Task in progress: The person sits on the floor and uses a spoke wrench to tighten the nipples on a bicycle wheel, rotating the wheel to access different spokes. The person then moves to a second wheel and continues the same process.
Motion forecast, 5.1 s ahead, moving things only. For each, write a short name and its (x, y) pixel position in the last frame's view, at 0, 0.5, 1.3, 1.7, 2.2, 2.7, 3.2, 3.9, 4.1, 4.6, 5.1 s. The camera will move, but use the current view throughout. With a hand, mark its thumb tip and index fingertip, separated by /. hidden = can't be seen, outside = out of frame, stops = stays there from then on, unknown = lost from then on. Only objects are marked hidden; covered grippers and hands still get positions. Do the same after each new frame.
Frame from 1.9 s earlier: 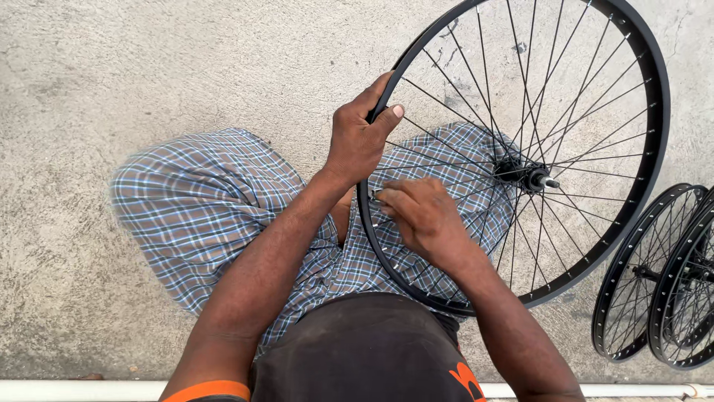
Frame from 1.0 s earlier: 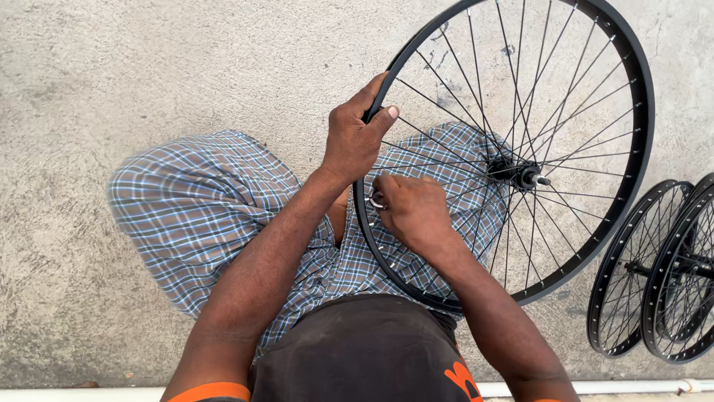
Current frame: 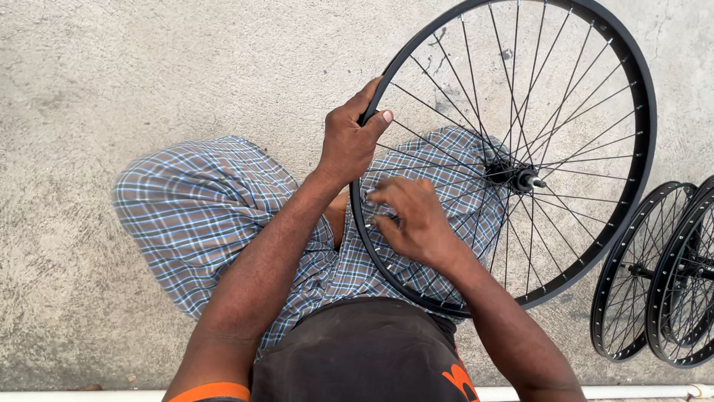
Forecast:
right hand: (375, 221)/(376, 199) (373, 214)/(375, 191) (369, 202)/(370, 194) (373, 204)/(374, 191) (368, 206)/(368, 190) (373, 207)/(372, 189) (367, 217)/(372, 194) (369, 223)/(371, 196) (363, 218)/(368, 184) (367, 214)/(366, 185) (373, 215)/(370, 188)

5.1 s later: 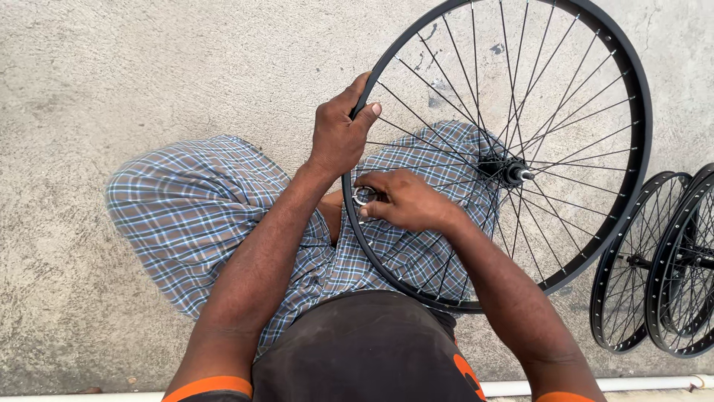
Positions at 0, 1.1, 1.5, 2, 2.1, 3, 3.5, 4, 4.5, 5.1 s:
round metal spoke wrench: (364, 197) (371, 203) (372, 204) (373, 206) (374, 204) (369, 175) (363, 182) (365, 179) (370, 173) (369, 183)
right hand: (368, 211)/(364, 184) (381, 214)/(376, 196) (375, 226)/(380, 206) (374, 225)/(377, 209) (372, 224)/(378, 215) (371, 177)/(372, 171) (361, 191)/(363, 175) (367, 196)/(370, 174) (368, 189)/(378, 176) (370, 202)/(371, 188)

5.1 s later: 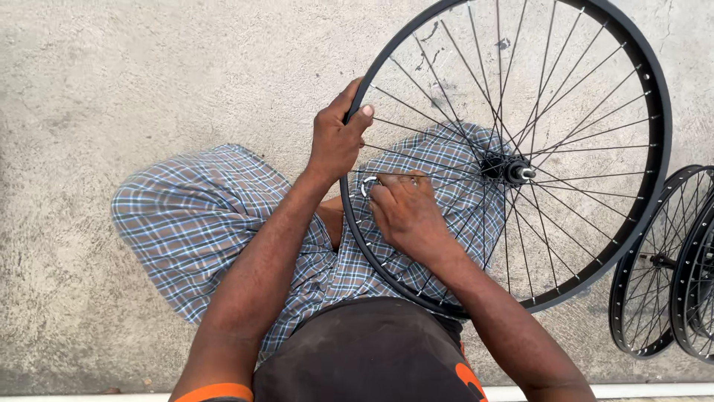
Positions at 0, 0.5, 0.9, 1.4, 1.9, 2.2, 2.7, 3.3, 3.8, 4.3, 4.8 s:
round metal spoke wrench: (370, 186) (363, 195) (361, 195) (360, 195) (358, 199) (359, 199) (358, 199) (355, 198) (358, 198) stops
right hand: (372, 206)/(373, 191) (364, 204)/(362, 185) (365, 205)/(363, 182) (367, 205)/(364, 187) (361, 201)/(362, 191) (362, 214)/(363, 198) (362, 216)/(355, 187) (359, 197)/(352, 184) (365, 197)/(354, 184) (367, 199)/(357, 188) (359, 215)/(363, 187)

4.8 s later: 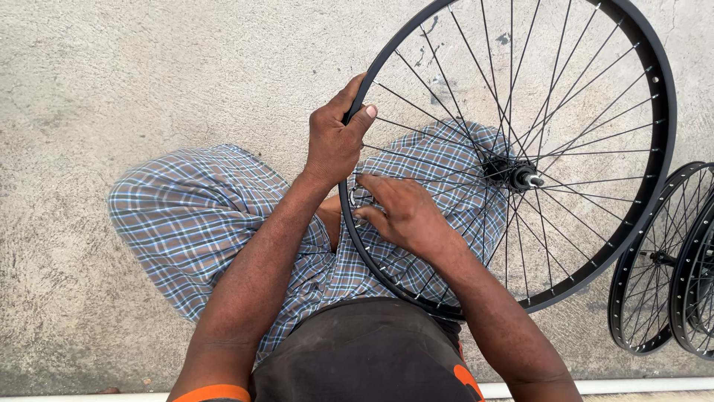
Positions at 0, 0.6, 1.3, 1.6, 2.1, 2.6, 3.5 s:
round metal spoke wrench: (360, 197) (360, 174) (369, 192) (366, 192) (374, 199) (376, 204) (378, 186)
left hand: (375, 108)/(366, 74) (379, 88)/(372, 52) (383, 111)/(374, 75) (381, 110)/(369, 75) (388, 113)/(376, 76) (388, 113)/(379, 79) (381, 99)/(372, 67)
right hand: (358, 215)/(362, 186) (365, 187)/(365, 172) (381, 196)/(371, 182) (367, 204)/(367, 197) (380, 216)/(372, 183) (376, 221)/(377, 210) (379, 185)/(383, 179)

